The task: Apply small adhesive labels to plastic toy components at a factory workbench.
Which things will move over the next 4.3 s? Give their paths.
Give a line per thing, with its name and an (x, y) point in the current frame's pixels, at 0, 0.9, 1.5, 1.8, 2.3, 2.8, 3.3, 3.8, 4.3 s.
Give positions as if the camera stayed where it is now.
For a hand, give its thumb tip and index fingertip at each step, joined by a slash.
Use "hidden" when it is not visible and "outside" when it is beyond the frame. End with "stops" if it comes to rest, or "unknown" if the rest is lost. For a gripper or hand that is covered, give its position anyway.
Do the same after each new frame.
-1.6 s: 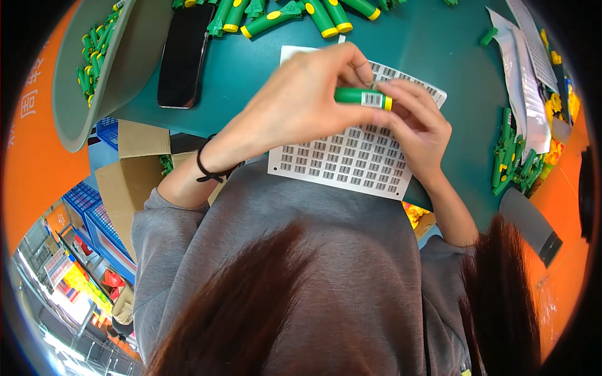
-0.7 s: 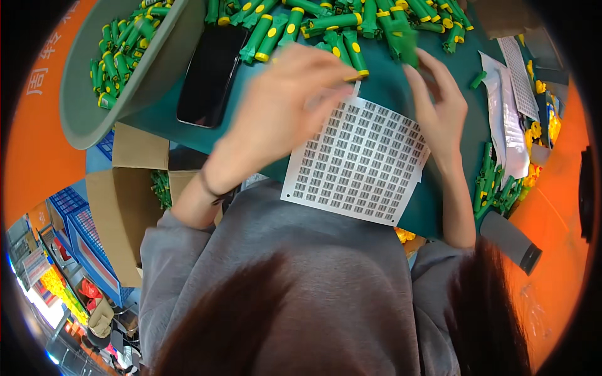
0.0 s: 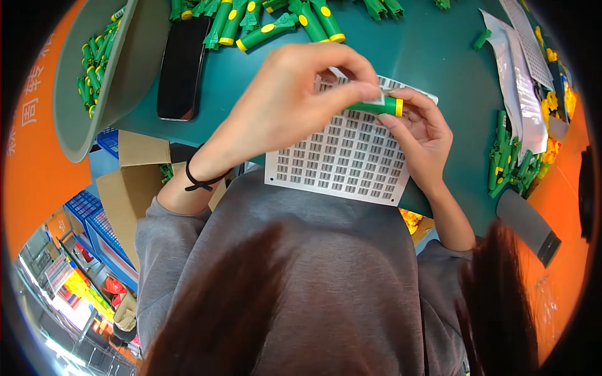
green toy tube with yellow cap: hidden hidden (390, 3) (421, 57) (391, 98) (384, 104) (381, 103) (76, 49) hidden
green toy tube with yellow cap: hidden hidden (369, 3) (369, 3) (369, 3) (369, 3) (369, 3) (369, 3) (426, 57)
small barcode label: (375, 98) (389, 102) hidden hidden hidden hidden hidden hidden hidden
small barcode label: hidden hidden hidden hidden (369, 61) (404, 115) (402, 113) (74, 55) hidden
left hand: (364, 92)/(365, 84) (380, 103)/(373, 94) (115, 22)/(96, 16) (353, 81)/(356, 67) (363, 67)/(361, 60) (392, 111)/(384, 103) (393, 110)/(384, 98) (68, 52)/(94, 34) (365, 84)/(371, 74)
right hand: (384, 120)/(388, 90) (384, 123)/(390, 95) (377, 0)/outside (423, 63)/(418, 37) (404, 116)/(412, 90) (395, 128)/(404, 95) (392, 129)/(400, 93) (382, 9)/outside (425, 66)/(419, 41)

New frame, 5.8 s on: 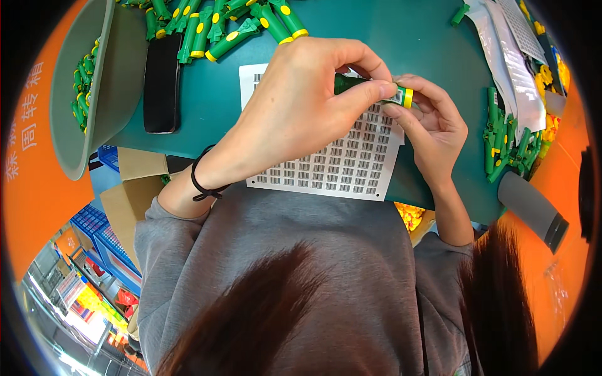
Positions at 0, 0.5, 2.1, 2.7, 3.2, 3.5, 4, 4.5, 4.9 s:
green toy tube with yellow cap: (287, 15) (287, 15) (428, 63) (413, 71) (382, 85) (384, 89) (380, 94) (41, 104) hidden
green toy tube with yellow cap: (273, 23) (273, 23) (273, 23) (273, 23) (273, 23) (273, 23) (273, 23) (273, 23) outside
small barcode label: hidden hidden hidden (367, 70) (402, 90) (403, 94) (185, 47) (40, 97) hidden
left hand: (380, 92)/(375, 81) (382, 91)/(377, 80) (359, 77)/(361, 66) (353, 72)/(357, 62) (393, 88)/(385, 78) (394, 91)/(385, 82) (394, 99)/(384, 85) (49, 98)/(57, 78) (355, 79)/(357, 62)
right hand: (387, 113)/(398, 78) (390, 112)/(401, 80) (440, 78)/(441, 56) (429, 91)/(435, 65) (403, 107)/(413, 74) (400, 111)/(410, 78) (398, 113)/(405, 81) (305, 44)/(307, 24) (370, 14)/outside

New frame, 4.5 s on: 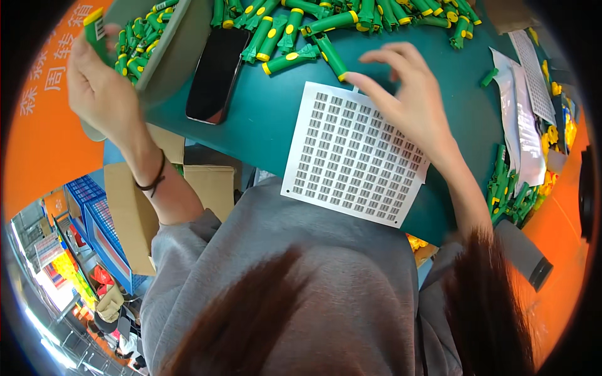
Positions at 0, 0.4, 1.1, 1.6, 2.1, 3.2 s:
green toy tube with yellow cap: (331, 56) (415, 53) (461, 115) (427, 131) (428, 134) hidden
green toy tube with yellow cap: (331, 23) (331, 23) (331, 23) (331, 23) (331, 23) (442, 33)
small barcode label: hidden hidden (422, 127) (442, 138) (440, 141) hidden
left hand: (110, 35)/(124, 20) (399, 121)/(404, 107) (414, 131)/(416, 124) (436, 135)/(431, 127) (436, 140)/(433, 129) (407, 122)/(414, 108)
right hand: (365, 80)/(370, 62) (424, 69)/(424, 54) (464, 134)/(472, 115) (432, 149)/(448, 125) (430, 153)/(446, 129) (453, 63)/(446, 41)

